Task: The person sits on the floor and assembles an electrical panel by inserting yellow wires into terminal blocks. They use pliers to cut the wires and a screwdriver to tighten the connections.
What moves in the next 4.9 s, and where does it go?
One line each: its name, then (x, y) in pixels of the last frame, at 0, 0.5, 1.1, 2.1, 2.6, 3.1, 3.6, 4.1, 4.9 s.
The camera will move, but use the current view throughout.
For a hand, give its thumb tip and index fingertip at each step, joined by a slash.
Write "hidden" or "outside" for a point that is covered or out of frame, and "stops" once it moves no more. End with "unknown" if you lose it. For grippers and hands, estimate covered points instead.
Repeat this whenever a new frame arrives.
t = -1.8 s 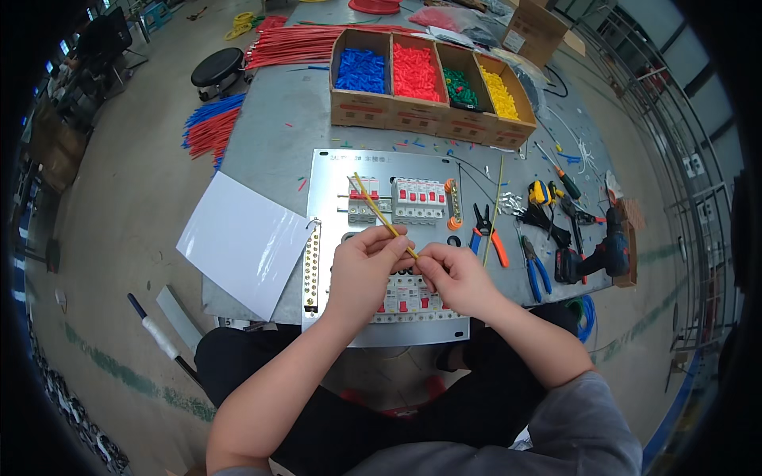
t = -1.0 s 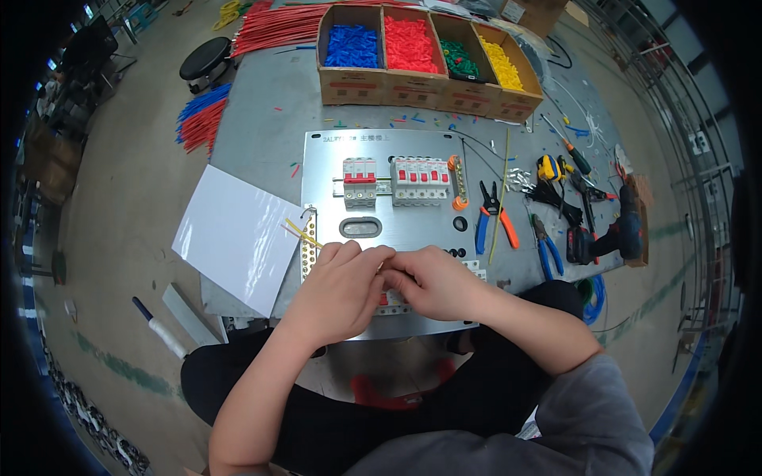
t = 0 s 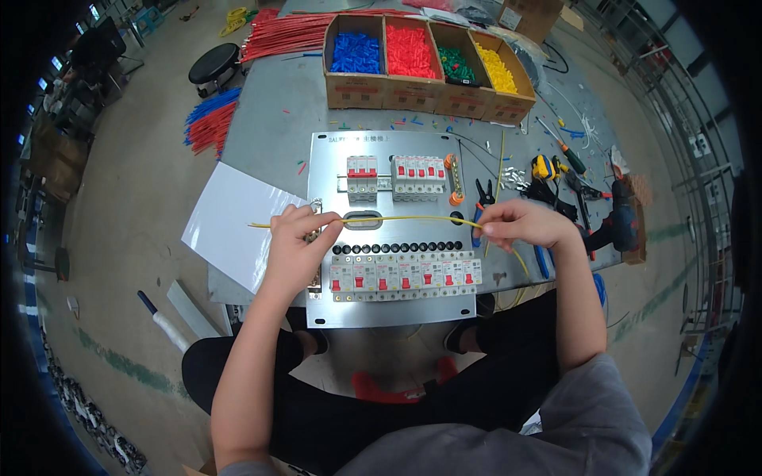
yellow wire: (399, 218) (408, 183) (382, 174) (373, 180) (374, 178) (380, 187) (389, 188) (381, 190) (376, 197)
left hand: (340, 230)/(338, 223) (356, 205)/(355, 206) (343, 210)/(346, 215) (343, 215)/(341, 219) (348, 211)/(346, 216) (359, 216)/(358, 221) (362, 226)/(359, 235) (357, 231)/(357, 238) (357, 231)/(357, 232)
right hand: (485, 230)/(480, 239) (509, 177)/(519, 187) (440, 145)/(440, 140) (425, 158)/(421, 157) (427, 156)/(424, 155) (431, 153)/(426, 151) (430, 156)/(424, 152) (427, 156)/(421, 155) (431, 152)/(428, 152)

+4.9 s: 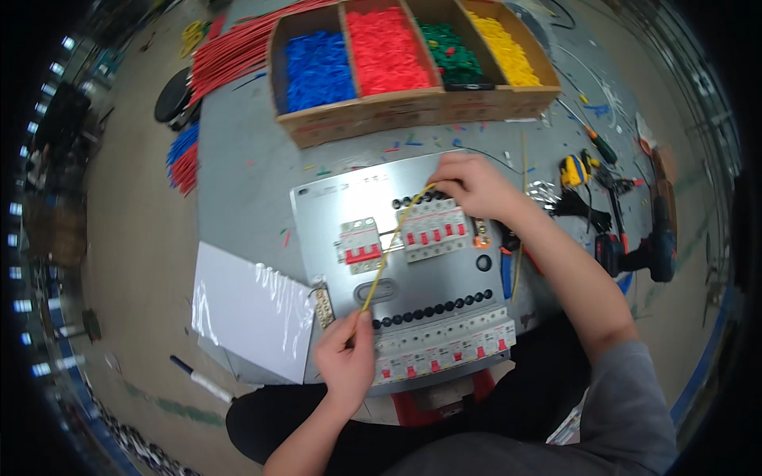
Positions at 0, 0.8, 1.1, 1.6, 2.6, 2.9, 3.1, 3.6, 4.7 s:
yellow wire: (381, 267) (381, 218) (312, 322) (341, 342) (440, 322) (361, 406) (383, 417) (389, 417) (475, 385)
blue-handled pliers: hidden hidden (572, 264) (572, 264) (554, 428) (488, 408) (490, 409) (485, 421) (534, 303)
left hand: (366, 316)/(366, 312) (352, 295)/(352, 290) (420, 326)/(414, 324) (478, 391)/(482, 396) (463, 405)/(461, 406) (487, 429)/(485, 429) (492, 439)/(489, 440) (490, 439)/(486, 442) (486, 442)/(481, 440)
right hand: (439, 187)/(435, 185) (475, 184)/(467, 181) (458, 324)/(454, 312) (502, 409)/(497, 396) (559, 417)/(540, 418) (475, 412)/(470, 402) (480, 409)/(494, 396) (471, 427)/(494, 405) (525, 337)/(541, 313)

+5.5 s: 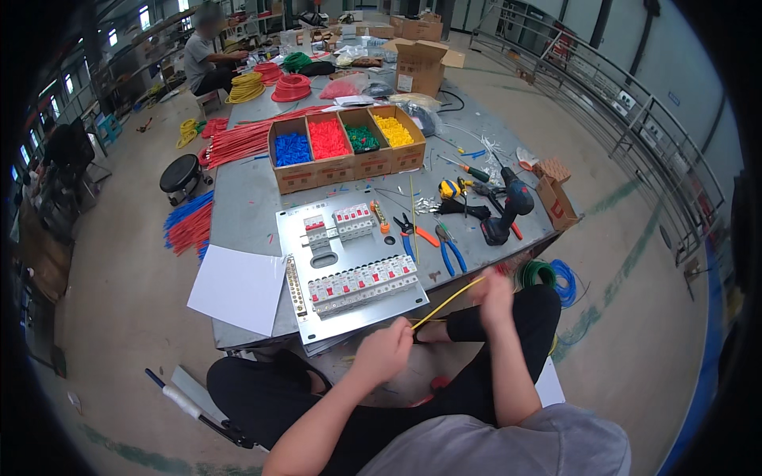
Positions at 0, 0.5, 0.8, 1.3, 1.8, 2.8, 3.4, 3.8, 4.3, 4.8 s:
yellow wire: (443, 305) (464, 219) (419, 213) stops
yellow wire: hidden hidden hidden hidden hidden hidden (594, 276) (374, 308) (364, 348) (362, 354)
short thin wire piece: hidden hidden hidden hidden hidden hidden (416, 355) (397, 334) (376, 339) (385, 345)
left hand: (408, 331)/(406, 331) (326, 295)/(332, 308) (334, 300)/(341, 307) (348, 303)/(350, 312) (395, 342)/(390, 344) (417, 332)/(414, 338) (405, 299)/(417, 296) (348, 273)/(365, 263) (339, 277)/(365, 278) (330, 276)/(329, 303)
right hand: (488, 269)/(484, 291) (507, 241)/(492, 249) (449, 290)/(442, 291) (557, 451)/(460, 466) (561, 288)/(562, 277) (521, 305)/(522, 304) (571, 278)/(564, 277) (418, 322)/(408, 314) (398, 375)/(384, 368) (402, 387)/(387, 382)

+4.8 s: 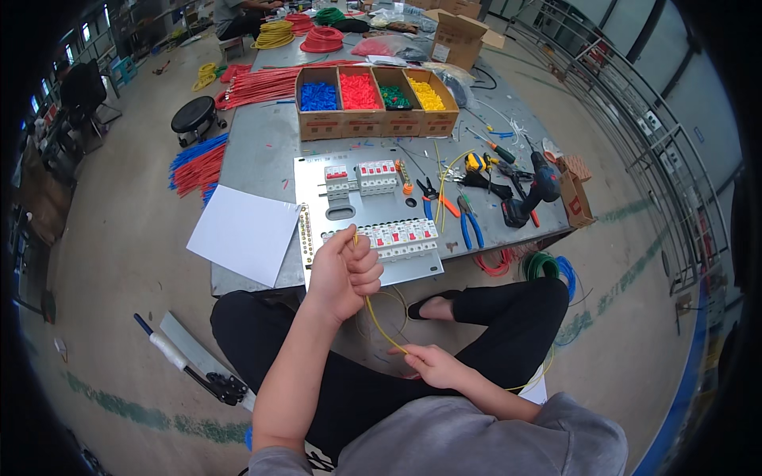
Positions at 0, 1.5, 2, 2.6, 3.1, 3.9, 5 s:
yellow wire: (373, 317) (375, 302) (412, 280) (374, 293) (366, 222) (353, 204) (331, 198)
short thin wire piece: (402, 309) (400, 298) (384, 294) (366, 291) hidden hidden hidden
left hand: (353, 226)/(350, 256) (333, 228)/(333, 257) (410, 300)/(418, 268) (413, 339)/(407, 337) (342, 210)/(340, 211) (335, 189)/(334, 192) (324, 194)/(324, 196)
right hand: (405, 357)/(390, 349) (384, 324)/(378, 335) (412, 302)/(402, 309) (415, 342)/(412, 355) (519, 287)/(524, 295) (415, 232)/(417, 224) (347, 222)/(353, 233)

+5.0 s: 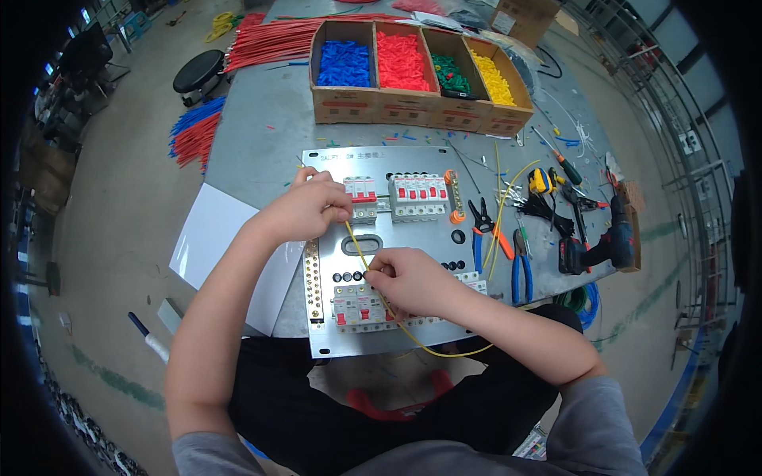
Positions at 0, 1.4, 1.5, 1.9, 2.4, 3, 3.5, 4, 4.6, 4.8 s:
yellow wire: (350, 230) (346, 238) (347, 240) (345, 244) (404, 225) (500, 172) (451, 200) (443, 249) (491, 255) (509, 254)
blue-handled pliers: (522, 261) (522, 261) (522, 261) (522, 261) (522, 261) (522, 261) (522, 261) (519, 260) (546, 285) (499, 316)
short thin wire piece: hidden (290, 189) hidden hidden hidden hidden (315, 243) stops
left hand: (342, 218)/(341, 220) (341, 233)/(341, 237) (341, 233)/(342, 238) (335, 230)/(335, 233) (285, 188)/(286, 197) (356, 216)/(363, 226) (464, 310)/(465, 340) (451, 338)/(463, 359) (449, 361)/(467, 372) (449, 366)/(468, 380)
right hand: (370, 275)/(377, 288) (372, 278)/(374, 291) (372, 279)/(374, 290) (370, 276)/(373, 287) (473, 286)/(469, 296) (507, 287)/(498, 289) (467, 304)/(458, 306) (509, 281)/(529, 262) (532, 288)/(521, 283) (503, 318)/(489, 294)

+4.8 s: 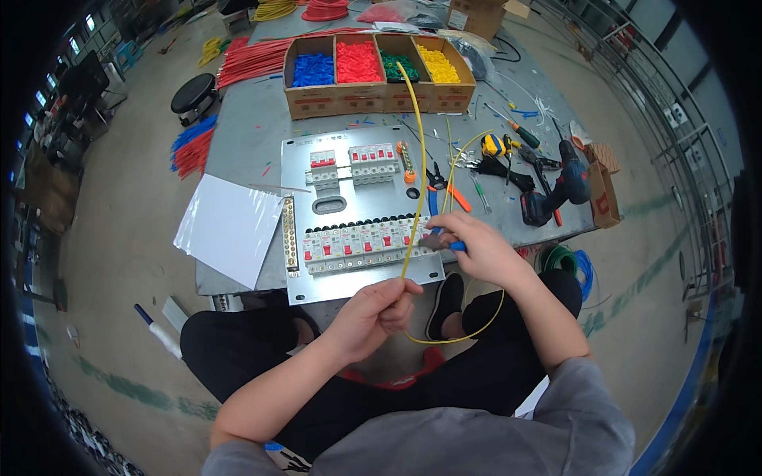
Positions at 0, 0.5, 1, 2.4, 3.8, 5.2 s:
yellow wire: (423, 167) (428, 163) (405, 178) (357, 174) stops
long yellow wire: hidden hidden (448, 347) (389, 283) (427, 212) (374, 255)
blue-handled pliers: (445, 242) (420, 264) (424, 274) (479, 218) stops
short thin wire piece: (282, 187) (282, 187) (282, 187) (282, 187) (265, 165) hidden
left hand: (396, 279)/(417, 295) (392, 280)/(411, 297) (389, 291)/(406, 300) (345, 213)/(351, 215) (263, 174)/(264, 171) (318, 188)/(323, 228)
right hand: (454, 248)/(435, 225) (451, 268)/(411, 238) (435, 284)/(430, 263) (398, 296)/(395, 304) (432, 231)/(424, 240) (386, 271)/(380, 274)

